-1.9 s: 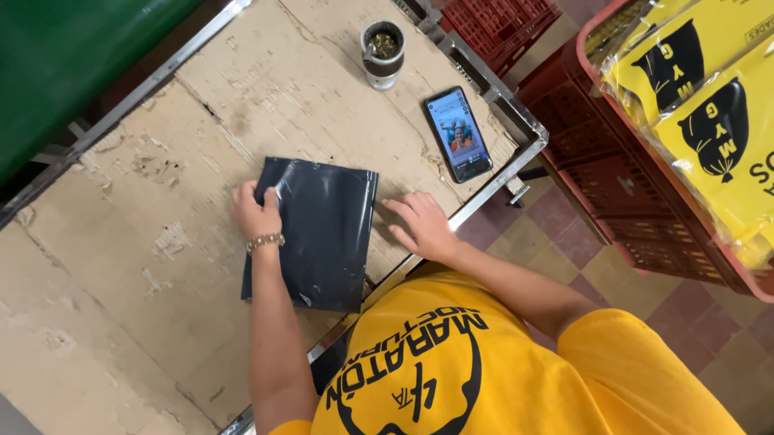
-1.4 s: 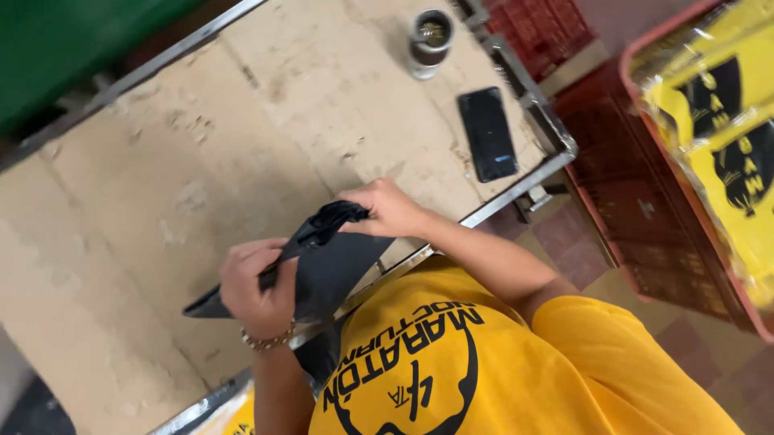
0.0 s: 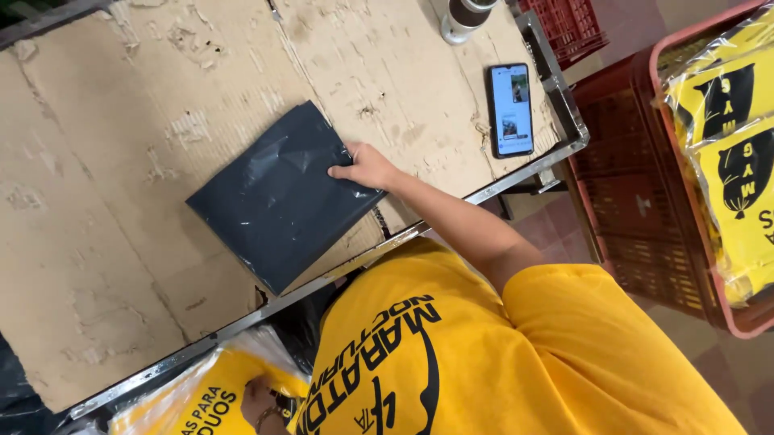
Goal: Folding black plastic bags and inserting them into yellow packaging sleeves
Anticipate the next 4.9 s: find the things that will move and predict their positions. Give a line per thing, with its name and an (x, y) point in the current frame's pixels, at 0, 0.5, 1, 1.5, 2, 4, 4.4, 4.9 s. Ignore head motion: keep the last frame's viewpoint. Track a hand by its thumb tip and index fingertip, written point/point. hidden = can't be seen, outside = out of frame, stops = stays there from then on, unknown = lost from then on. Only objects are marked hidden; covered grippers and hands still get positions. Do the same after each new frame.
black plastic bag bundle: (288, 197) (306, 201) (392, 202) (364, 143) (310, 183) hidden hidden hidden
yellow packaging sleeve: (212, 396) (199, 285) (179, 106) (193, 70) (185, 68) outside outside outside
right hand: (329, 170)/(327, 161) (342, 189)/(335, 177) (451, 193)/(445, 184) (410, 153)/(411, 149) (320, 108)/(328, 102) (755, 217)/outside (567, 104)/(579, 74) (495, 89)/(501, 72)

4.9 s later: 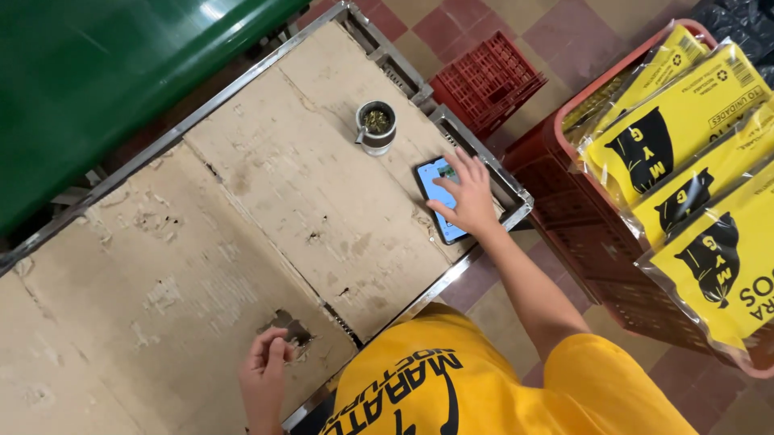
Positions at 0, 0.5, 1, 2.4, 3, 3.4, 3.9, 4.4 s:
left hand: (277, 340)/(285, 334) (265, 315)/(264, 312) (275, 311)/(272, 312) (263, 324)/(257, 312) (125, 196)/(135, 200) (68, 168)/(101, 157) (76, 271)/(91, 258) outside
right hand: (428, 203)/(433, 179) (462, 250)/(482, 209) (452, 249)/(476, 211) (282, 289)/(269, 250) (279, 275)/(258, 252) (277, 269)/(257, 247) (297, 237)/(293, 224) (346, 341)/(343, 319)

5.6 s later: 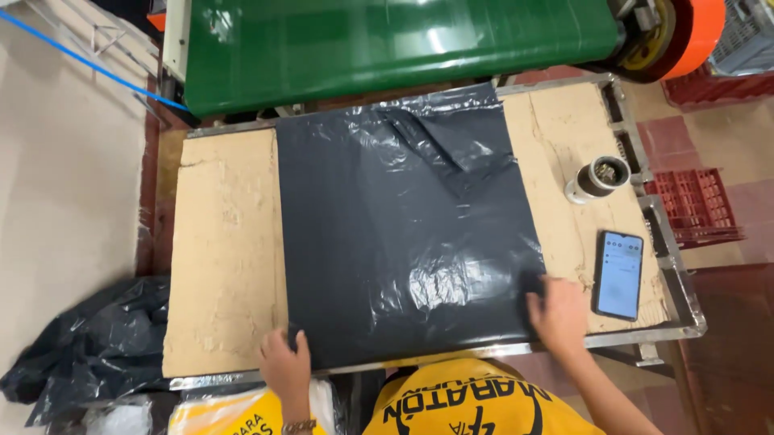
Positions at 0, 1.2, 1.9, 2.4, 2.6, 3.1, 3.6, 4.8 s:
black plastic bag bundle: (405, 230) (399, 177) (387, 220) (370, 231) (349, 213) (377, 242) (388, 233) (470, 264)
left hand: (302, 330)/(292, 330) (335, 160)/(351, 159) (297, 188)/(292, 171) (300, 183)/(293, 170) (286, 204)/(275, 200) (335, 293)/(335, 288) (339, 265)/(307, 244) (397, 264)/(402, 269)
right hand: (529, 294)/(538, 277) (482, 120)/(493, 111) (513, 163)/(498, 152) (486, 148)/(487, 136) (510, 169)/(510, 159) (492, 293)/(485, 268) (474, 246)/(491, 207) (420, 324)/(419, 318)

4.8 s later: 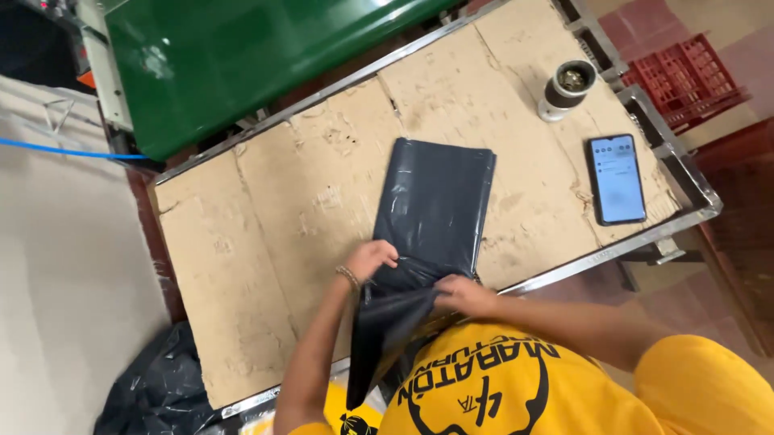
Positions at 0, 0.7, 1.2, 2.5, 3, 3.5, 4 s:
black plastic bag bundle: (423, 248) (445, 217) (386, 241) (408, 265) (456, 272) (420, 246) (382, 294)
yellow packaging sleeve: (345, 417) (345, 417) (345, 417) (213, 394) (288, 236) (290, 224) (284, 227)
left hand: (392, 250)/(400, 252) (408, 205)/(390, 202) (320, 400)/(325, 389) (254, 354)/(251, 349) (353, 250)/(343, 245) (335, 297)/(314, 289) (313, 312)/(295, 290)
right hand: (432, 300)/(431, 294) (492, 234)/(495, 209) (414, 223)/(411, 213) (433, 243)/(436, 238) (491, 255)/(493, 251) (451, 245)/(460, 246) (376, 212)/(378, 207)

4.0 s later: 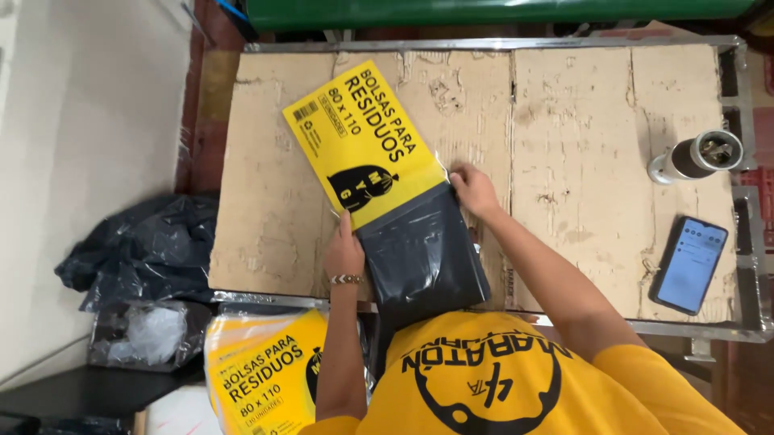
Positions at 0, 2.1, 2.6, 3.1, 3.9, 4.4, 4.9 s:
yellow packaging sleeve: (363, 145) outside outside outside hidden hidden hidden
right hand: (451, 175)/(452, 172) outside outside (574, 264)/(581, 240) (508, 219)/(521, 193) (507, 217)/(519, 191) (508, 211)/(521, 183)

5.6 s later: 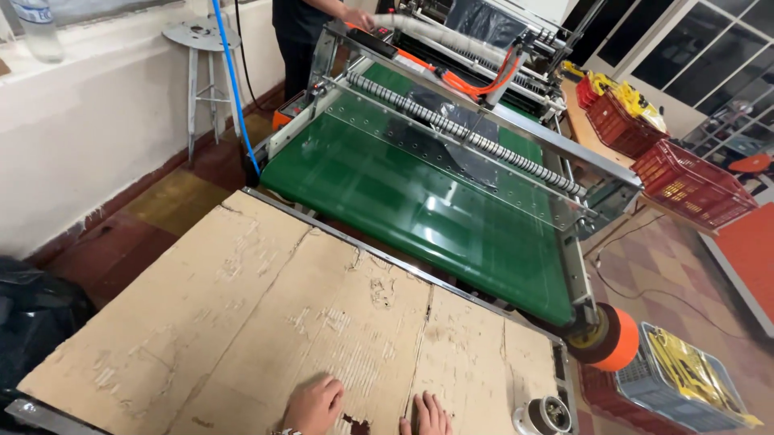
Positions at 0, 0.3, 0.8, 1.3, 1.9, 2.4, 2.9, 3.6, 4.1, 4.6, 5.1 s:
black plastic bag bundle: (445, 135) (445, 135) (445, 135) (445, 135) (445, 135) (424, 249) (369, 370) (381, 351) (377, 370) (371, 366) (378, 358)
left hand: (335, 396)/(335, 400) (336, 398)/(336, 401) (339, 394)/(340, 398) (386, 306)/(386, 308) (390, 247)/(395, 254) (358, 315)/(358, 321) unknown
right hand: (400, 418)/(417, 392) (400, 419)/(416, 394) (401, 418)/(417, 393) (399, 418)/(416, 392) (400, 419)/(416, 398) (429, 411)/(446, 401) outside outside outside (421, 403)/(439, 379) (408, 345)/(421, 322)

